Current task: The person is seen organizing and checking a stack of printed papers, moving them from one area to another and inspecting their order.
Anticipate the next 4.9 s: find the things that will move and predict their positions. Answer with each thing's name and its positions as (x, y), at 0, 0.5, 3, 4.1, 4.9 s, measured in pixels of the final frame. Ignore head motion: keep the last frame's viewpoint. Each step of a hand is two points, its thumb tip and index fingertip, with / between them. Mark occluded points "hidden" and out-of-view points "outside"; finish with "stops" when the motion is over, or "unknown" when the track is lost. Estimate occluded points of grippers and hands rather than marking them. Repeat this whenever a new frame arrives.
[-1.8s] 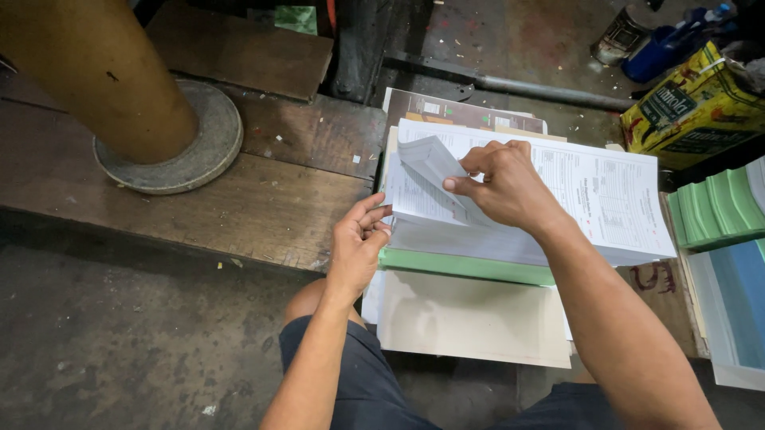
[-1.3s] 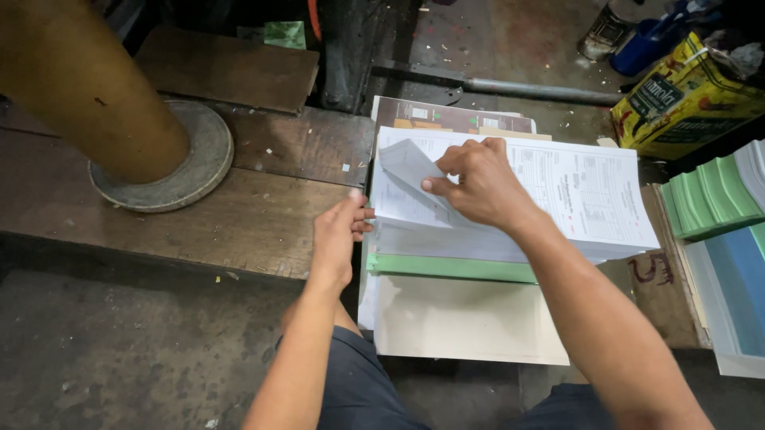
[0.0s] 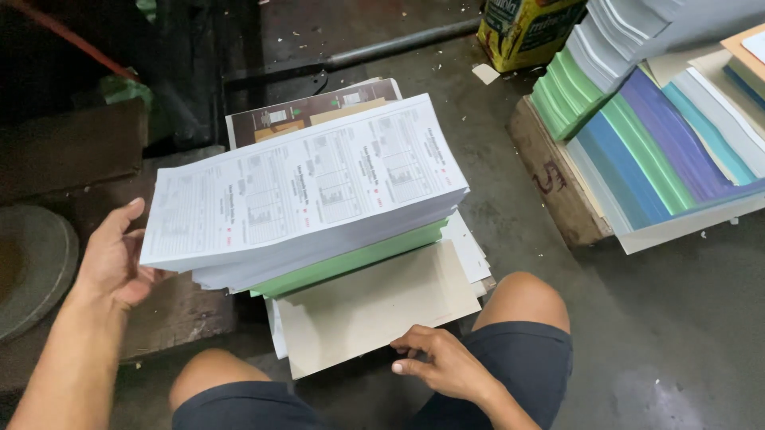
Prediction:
stack of white printed forms: (308, 189) (290, 185) hidden hidden outside
left hand: (137, 204)/(176, 220) (140, 196)/(168, 200) unknown

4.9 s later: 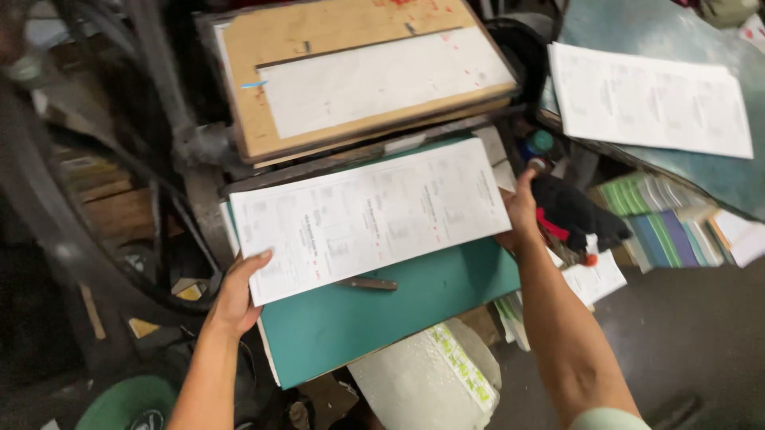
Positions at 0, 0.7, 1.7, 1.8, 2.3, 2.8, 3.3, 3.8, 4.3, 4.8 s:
stack of white printed forms: (373, 219) (369, 234) (378, 241) (381, 241) (385, 244) (384, 240) (384, 240) (389, 246) (398, 247) (404, 247)
left hand: (269, 257)/(284, 241) (260, 323)/(274, 317) (328, 343)/(325, 353) (329, 344)/(325, 355) (334, 342)/(329, 355) (382, 332)/(377, 342) (495, 271)/(495, 226) (489, 261)/(488, 220) (491, 258)/(484, 215) (499, 260)/(483, 219)
right hand: (535, 172)/(472, 184) (528, 176)/(469, 191) (532, 191)/(473, 203) (538, 191)/(476, 200) (540, 194)/(480, 203) (554, 186)/(500, 202) (532, 280)/(528, 245) (534, 287)/(540, 240) (536, 285)/(543, 240) (525, 266)/(531, 233)

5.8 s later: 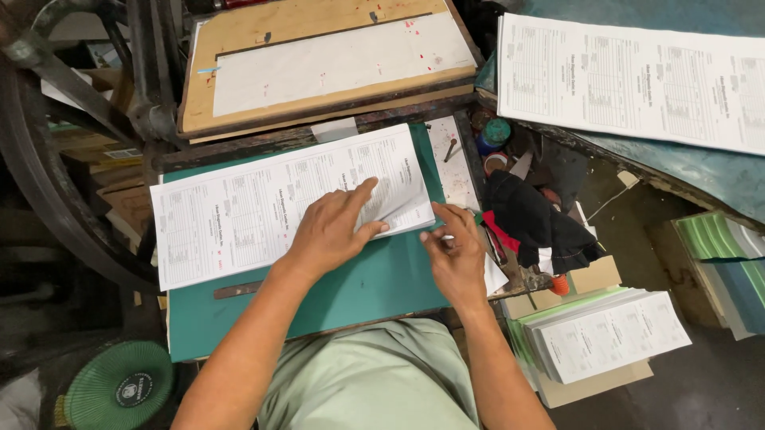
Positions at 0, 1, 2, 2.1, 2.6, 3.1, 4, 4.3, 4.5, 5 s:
left hand: (384, 227)/(372, 179) (381, 226)/(375, 184) (383, 226)/(374, 183) (383, 226)/(374, 183) (384, 229)/(374, 182) (382, 228)/(373, 183) (390, 246)/(392, 213) (387, 236)/(391, 209) (374, 226)/(386, 205) (379, 226)/(387, 205)
right hand: (421, 235)/(432, 204) (423, 230)/(433, 197) (421, 226)/(434, 202) (420, 228)/(431, 205) (418, 229)/(430, 208) (418, 228)/(429, 207) (422, 221)/(430, 189) (420, 206)/(431, 186) (431, 207)/(442, 184) (434, 225)/(432, 194)

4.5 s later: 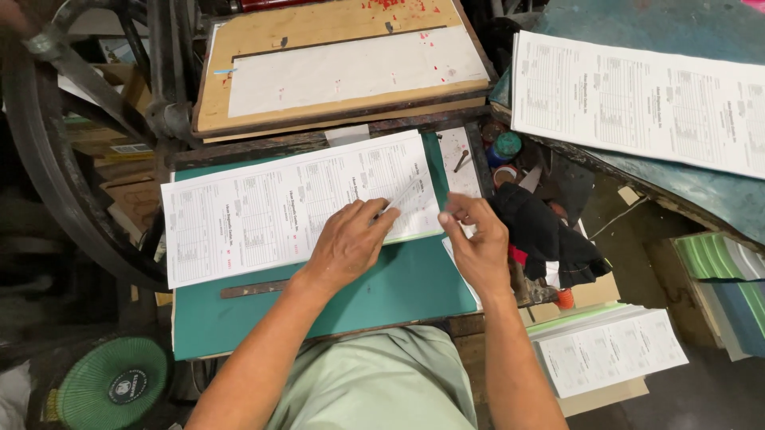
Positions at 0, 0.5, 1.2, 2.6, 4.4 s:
white printed form sheet: hidden hidden (302, 206) (296, 208) (340, 234)
green printed form sheet: hidden hidden hidden (421, 215) (399, 150)
left hand: (380, 231)/(393, 210) (384, 231)/(394, 210) (389, 235)/(395, 212) (384, 239)/(392, 209) (198, 252)/(140, 227)
right hand: (438, 215)/(449, 192) (439, 232)/(439, 201) (440, 231)/(439, 194) (431, 220)/(434, 198) (487, 225)/(484, 212)

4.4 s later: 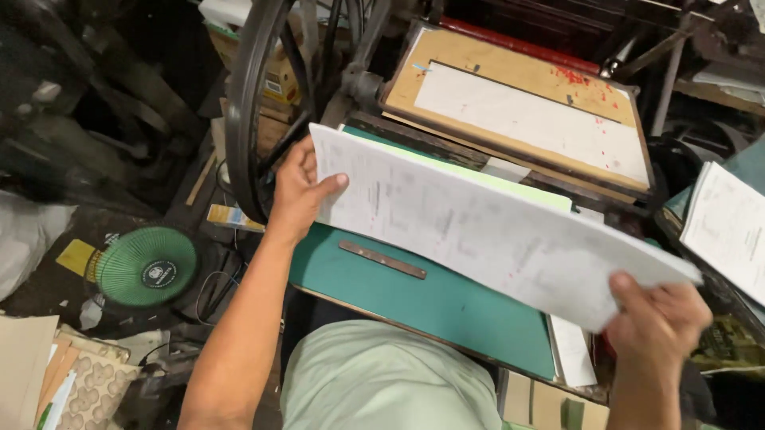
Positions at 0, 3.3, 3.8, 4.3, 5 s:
white printed form sheet: (478, 227) outside hidden hidden hidden
green printed form sheet: (496, 184) (496, 184) (496, 184) (496, 184) (439, 191)
left hand: (340, 182)/(310, 139) outside (130, 383)/(116, 377) (164, 327)/(147, 311) (496, 232)/(521, 214)

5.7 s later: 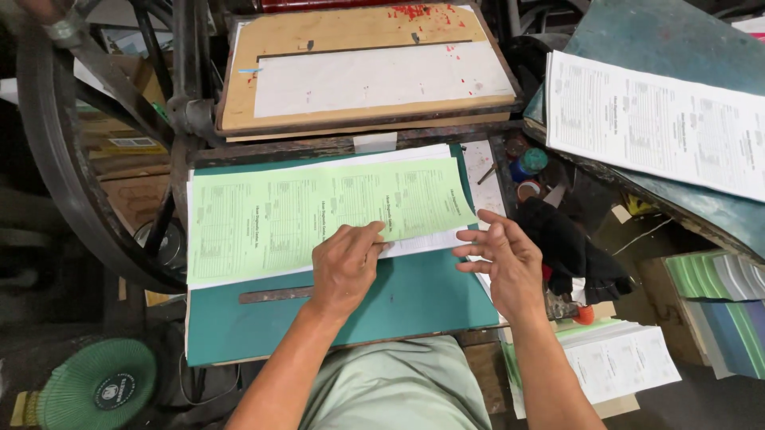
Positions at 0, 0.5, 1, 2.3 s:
green printed form sheet: (329, 217) (331, 215) (336, 210) (306, 190)
left hand: (377, 240)/(379, 224) (379, 247)/(387, 233) (427, 252)/(425, 232) (312, 210)/(298, 199)
right hand: (489, 229)/(479, 213) (471, 232)/(474, 215) (470, 229)/(478, 213) (463, 233)/(470, 211)

